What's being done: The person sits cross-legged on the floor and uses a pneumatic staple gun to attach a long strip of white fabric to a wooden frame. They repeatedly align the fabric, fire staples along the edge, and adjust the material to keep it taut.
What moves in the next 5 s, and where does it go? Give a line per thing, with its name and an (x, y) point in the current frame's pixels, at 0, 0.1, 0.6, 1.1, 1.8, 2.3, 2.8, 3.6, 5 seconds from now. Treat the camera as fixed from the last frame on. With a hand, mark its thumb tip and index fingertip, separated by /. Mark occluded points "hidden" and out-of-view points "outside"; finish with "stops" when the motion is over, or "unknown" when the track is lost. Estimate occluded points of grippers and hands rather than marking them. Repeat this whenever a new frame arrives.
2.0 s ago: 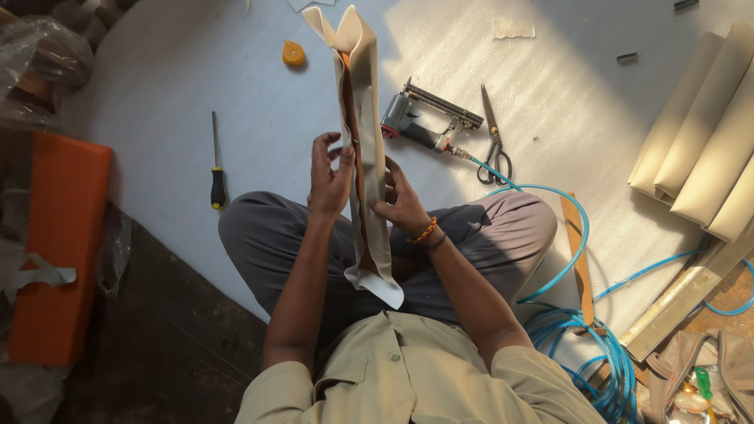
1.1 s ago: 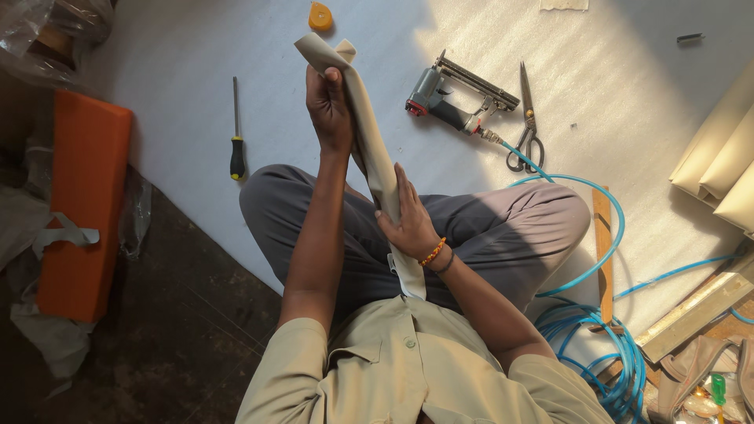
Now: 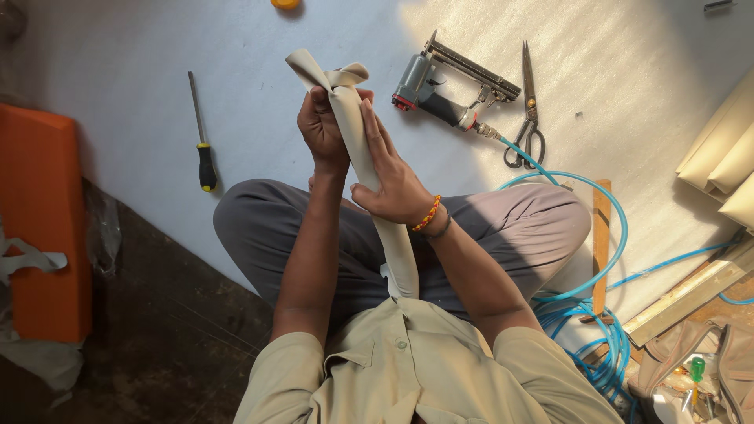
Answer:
wooden strip wrapped in white fabric: (369, 177) (367, 178) (380, 170) (384, 161) (383, 161) (384, 168) (403, 173) (396, 173) (410, 167)
pneumatic staple gun: (449, 91) (449, 91) (449, 91) (449, 91) (449, 91) (449, 91) (449, 91) (458, 89) (422, 68)
left hand: (314, 95)/(348, 86) (317, 98)/(349, 90) (335, 87)/(359, 101) (347, 71)/(366, 79) (319, 80)/(347, 100) (327, 89)/(356, 105) (372, 83)/(393, 91) (374, 68)/(370, 89) (393, 72)/(386, 93)
right hand: (358, 189)/(368, 102) (362, 191)/(367, 110) (366, 179)/(381, 89) (376, 164)/(384, 81) (371, 163)/(381, 86) (374, 175)/(382, 102) (398, 173)/(419, 93) (442, 123)/(458, 99) (443, 83)/(438, 64)

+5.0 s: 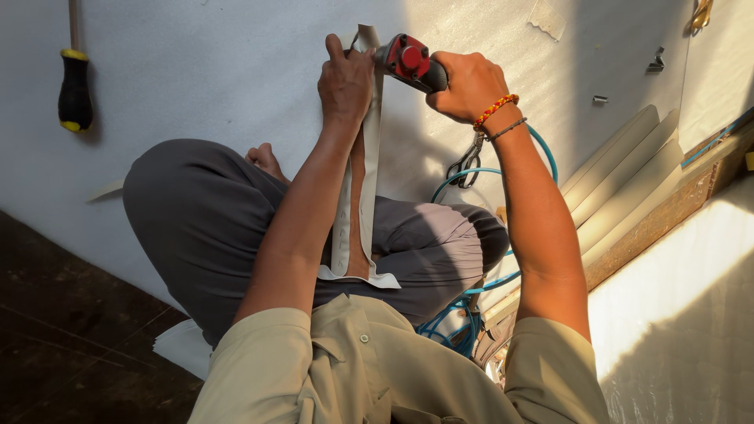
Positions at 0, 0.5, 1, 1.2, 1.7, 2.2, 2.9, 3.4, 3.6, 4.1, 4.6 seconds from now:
wooden strip wrapped in white fabric: (364, 159) (357, 156) (348, 161) (346, 164) (354, 164) (352, 163) (363, 164) (363, 163) (360, 165) (361, 169) (359, 172)
pneumatic staple gun: (422, 68) (440, 103) (446, 110) (446, 110) (446, 110) (446, 110) (432, 88) (408, 82) (453, 99) (433, 113) (393, 103)
left hand: (374, 50)/(357, 70) (374, 86)/(348, 76) (349, 76)/(339, 90) (350, 74)/(341, 90) (352, 77)/(344, 91) (351, 78)/(344, 89) (364, 82)/(356, 86) (361, 81)/(354, 85) (366, 92)/(353, 100) (363, 93)/(353, 106) (360, 96)/(355, 97)
right hand: (438, 93)/(437, 70) (426, 127)/(434, 101) (351, 151)/(367, 122) (345, 130)/(364, 94) (348, 115)/(374, 73) (396, 115)/(413, 85) (441, 111)/(444, 86) (425, 105)/(432, 89) (452, 120)/(456, 87) (438, 135)/(437, 105) (418, 118)/(423, 116)

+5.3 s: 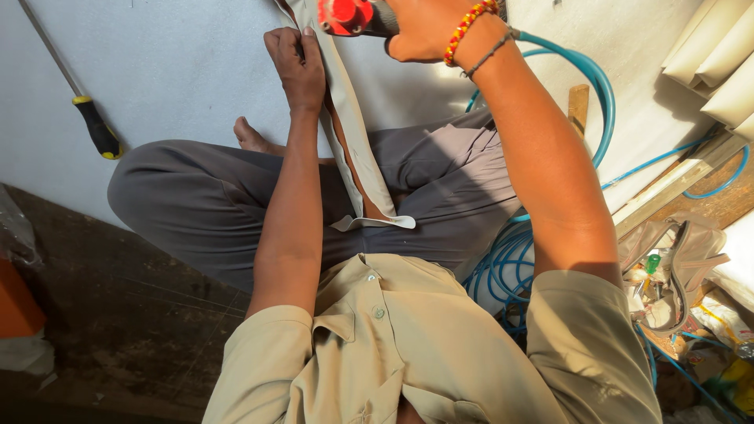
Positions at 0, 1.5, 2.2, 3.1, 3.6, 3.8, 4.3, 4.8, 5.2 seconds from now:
wooden strip wrapped in white fabric: (342, 108) (345, 112) (319, 121) (343, 141) (347, 142) (351, 146) (356, 139) (353, 117) (366, 120)
pneumatic staple gun: (365, 16) hidden (418, 43) (418, 43) (418, 43) (418, 43) (418, 43) (418, 43) (410, 8)
left hand: (308, 26)/(306, 40) (334, 64)/(324, 94) (272, 59)/(303, 80) (293, 68)/(312, 86) (298, 70)/(313, 87) (305, 70)/(316, 86) (308, 67)/(320, 88) (321, 58)/(333, 69) (330, 53)/(342, 75)

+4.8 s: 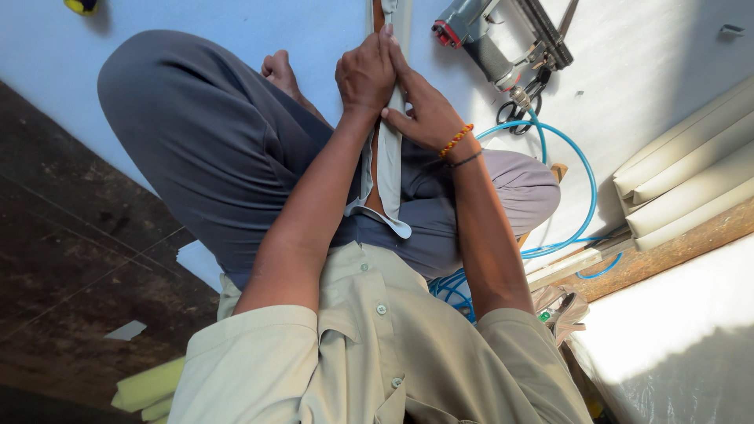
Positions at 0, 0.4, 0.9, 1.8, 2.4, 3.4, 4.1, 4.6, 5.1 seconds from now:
pneumatic staple gun: (497, 38) (491, 33) (482, 36) (483, 28) (490, 59) (490, 59) (490, 59) (472, 48) (441, 93)
left hand: (387, 31)/(385, 47) (396, 31)/(392, 57) (398, 31)/(395, 58) (384, 21)/(378, 58) (378, 18)/(374, 52) (393, 53)/(374, 76) (388, 60)/(381, 80) (397, 61)/(386, 75) (393, 56)/(387, 68)
right hand: (396, 111)/(403, 40) (470, 65)/(493, 41) (505, 61)/(497, 19) (465, 46)/(478, 12) (364, 125)/(403, 47) (374, 116)/(401, 47) (384, 124)/(411, 58) (458, 53)/(472, 24) (461, 113)/(457, 81)

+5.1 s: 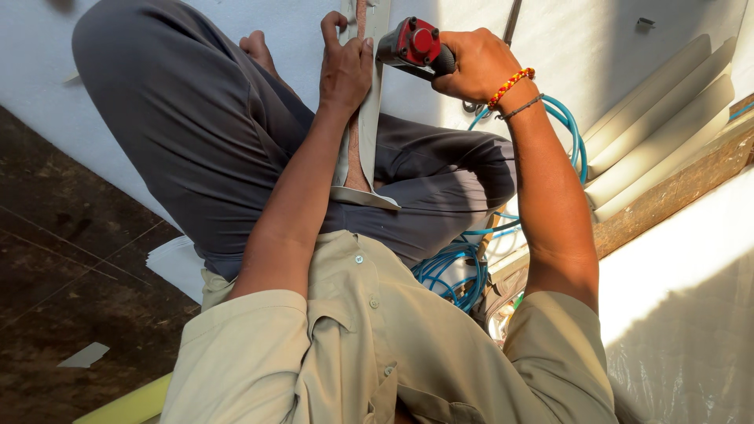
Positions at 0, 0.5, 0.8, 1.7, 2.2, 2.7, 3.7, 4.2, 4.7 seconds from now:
wooden strip wrapped in white fabric: (370, 85) (368, 88) (375, 68) (356, 76) (353, 87) (355, 105) (355, 113) (362, 105) (367, 97)
pneumatic staple gun: (424, 52) (415, 37) (473, 10) (510, 49) (510, 49) (510, 49) (510, 49) (498, 50) (487, 51)
left hand: (370, 34)/(364, 48) (370, 35)/(365, 47) (378, 16)/(369, 31) (364, 43)/(340, 68) (349, 38)/(342, 61) (352, 43)/(344, 58) (356, 40)/(345, 48) (362, 48)/(352, 61) (368, 49)/(356, 69)
right hand: (439, 84)/(433, 53) (433, 70)/(433, 45) (466, 38)/(480, 1) (336, 107)/(354, 63) (363, 10)/(323, 1) (371, 43)/(370, 21) (339, 63)/(362, 30) unknown

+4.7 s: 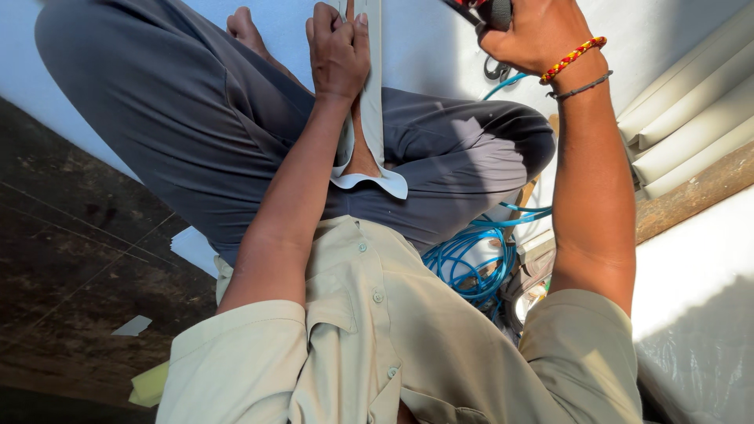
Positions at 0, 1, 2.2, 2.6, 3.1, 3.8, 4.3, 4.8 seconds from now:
wooden strip wrapped in white fabric: (369, 71) (366, 45) (345, 60) (346, 69) (363, 67) (370, 63) (371, 69) (361, 54)
pneumatic staple gun: (485, 9) outside (469, 38) (469, 38) (452, 36) (426, 35) (408, 55) outside
left hand: (365, 15)/(355, 39) outside/(350, 24) (331, 34)/(324, 57) (339, 36)/(331, 58) (360, 41)/(344, 60) (364, 48)/(370, 21) (364, 47)/(372, 16) (348, 13)/outside
right hand: (490, 35)/(484, 7) outside (335, 97)/(367, 24) (339, 95)/(357, 24) unknown

